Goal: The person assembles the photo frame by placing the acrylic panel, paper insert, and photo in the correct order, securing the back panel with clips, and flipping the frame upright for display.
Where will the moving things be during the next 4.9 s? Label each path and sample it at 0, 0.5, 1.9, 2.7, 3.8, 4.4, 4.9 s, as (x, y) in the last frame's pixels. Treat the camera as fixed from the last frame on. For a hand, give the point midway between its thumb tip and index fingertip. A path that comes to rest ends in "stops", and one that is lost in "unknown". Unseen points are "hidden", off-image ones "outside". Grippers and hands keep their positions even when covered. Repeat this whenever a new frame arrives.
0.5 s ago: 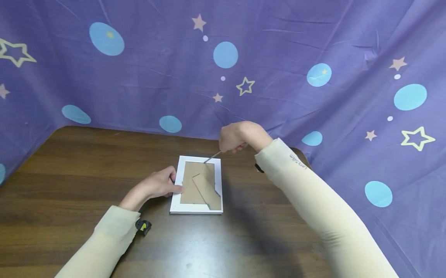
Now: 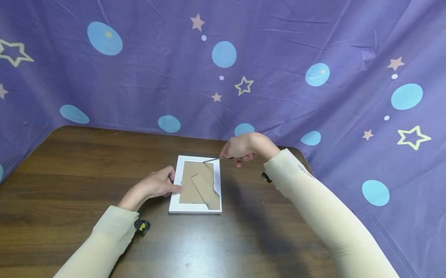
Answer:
screwdriver with black and yellow handle: (224, 157) (222, 165) (216, 180) (213, 184) (213, 184) (214, 185) (222, 175)
right hand: (219, 156) (219, 169) (214, 182) (213, 189) (211, 192) (213, 193) (219, 180)

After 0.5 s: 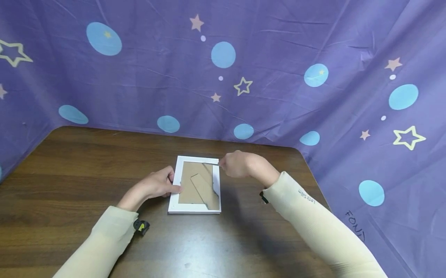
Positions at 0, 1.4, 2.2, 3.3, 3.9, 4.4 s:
screwdriver with black and yellow handle: (221, 165) (216, 180) (213, 184) (212, 184) (213, 185) (222, 175)
right hand: (218, 169) (214, 182) (212, 189) (211, 192) (212, 193) (218, 180)

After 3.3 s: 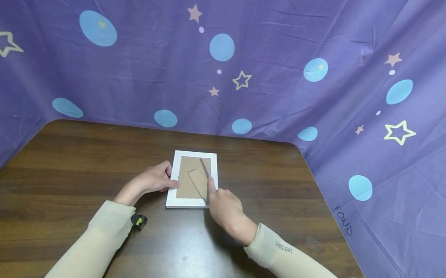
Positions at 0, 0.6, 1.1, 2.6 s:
screwdriver with black and yellow handle: (210, 179) (211, 180) (219, 170) (196, 165)
right hand: (208, 187) (210, 188) (216, 175) (197, 163)

